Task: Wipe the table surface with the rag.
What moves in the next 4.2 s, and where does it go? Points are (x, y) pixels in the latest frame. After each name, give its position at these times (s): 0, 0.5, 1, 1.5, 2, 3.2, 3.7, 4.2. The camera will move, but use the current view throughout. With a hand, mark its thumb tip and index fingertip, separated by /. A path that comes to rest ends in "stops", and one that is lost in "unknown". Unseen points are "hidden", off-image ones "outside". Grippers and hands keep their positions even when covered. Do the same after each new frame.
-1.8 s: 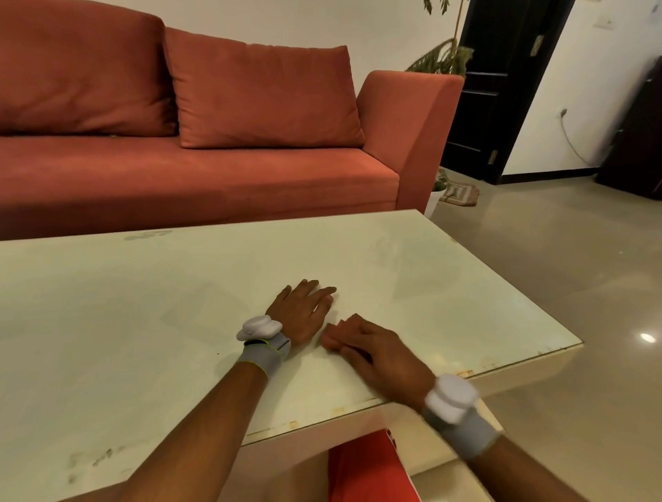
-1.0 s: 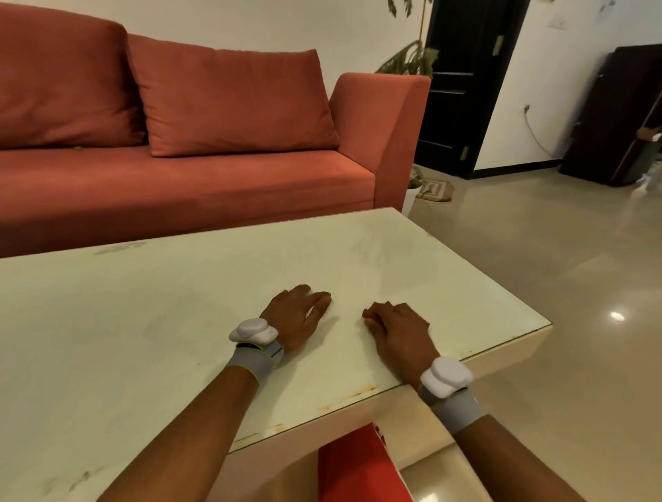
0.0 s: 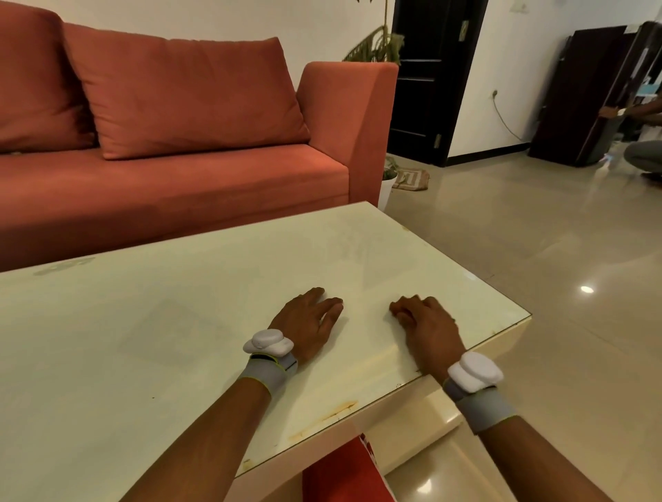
reddish-orange rag: (397, 307) (383, 294) (362, 284) (343, 272) (322, 274) (330, 229) (314, 224) (291, 225)
left hand: (337, 307)/(342, 299) (335, 301)/(332, 292) (324, 303)/(326, 300) (301, 271)/(300, 267) (301, 269)/(301, 261) (287, 239)/(286, 234) (288, 237)/(288, 237) (286, 237)/(287, 239)
right hand: (400, 307)/(392, 303) (376, 304)/(365, 300) (366, 288)/(354, 286) (352, 280)/(335, 277) (331, 277)/(317, 278) (339, 227)/(327, 229) (315, 230)/(304, 225) (297, 230)/(287, 228)

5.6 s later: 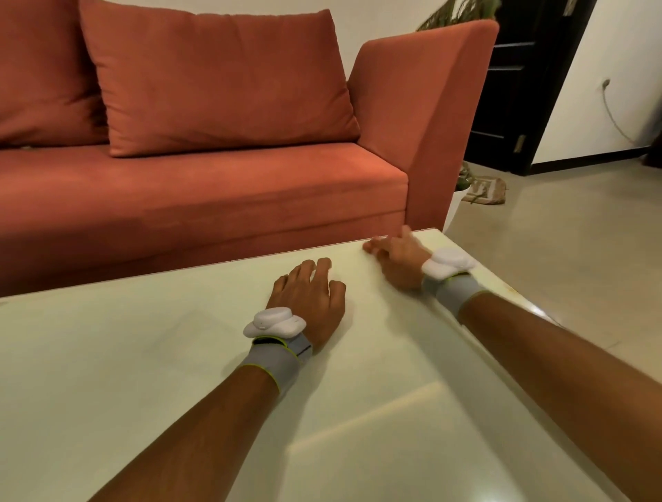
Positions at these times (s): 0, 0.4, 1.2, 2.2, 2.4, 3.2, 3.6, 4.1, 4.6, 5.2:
reddish-orange rag: (373, 246) (437, 241) (406, 293) (488, 312) (477, 312) (568, 359) (527, 470) outside outside outside
left hand: (332, 280)/(332, 267) (340, 283)/(338, 272) (336, 277)/(340, 279) (373, 319)/(365, 296) (386, 347)/(379, 316) (398, 373)/(378, 346) (441, 399)/(430, 366) (454, 414)/(443, 401) (498, 460)/(470, 438) outside
right hand: (382, 235)/(371, 230) (441, 241)/(434, 237) (421, 300)/(395, 292) (495, 318)/(467, 309) (490, 320)/(468, 307) (583, 383)/(537, 359) (568, 492)/(507, 453) outside outside outside

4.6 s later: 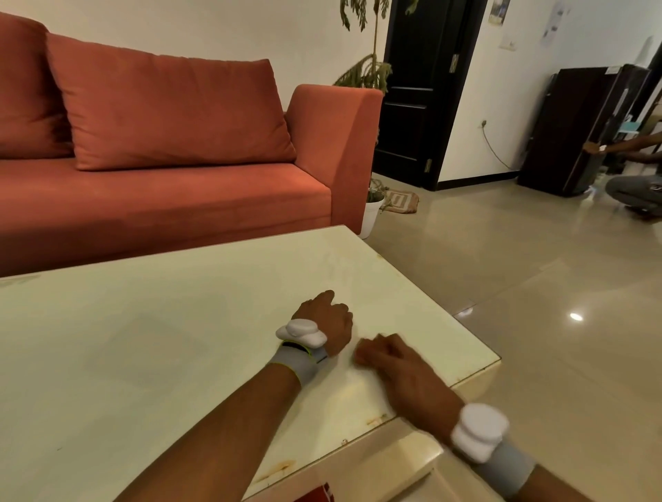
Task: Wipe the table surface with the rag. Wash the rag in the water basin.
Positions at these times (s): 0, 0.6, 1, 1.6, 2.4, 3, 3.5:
reddish-orange rag: (366, 352) (481, 339) (406, 336) (386, 290) hidden hidden hidden
left hand: (346, 312)/(340, 314) (354, 337)/(353, 336) (365, 339)/(357, 333) (312, 302)/(321, 309) unknown
right hand: (377, 360)/(358, 354) (495, 346)/(480, 336) (415, 338)/(400, 333) (406, 275)/(392, 278) unknown

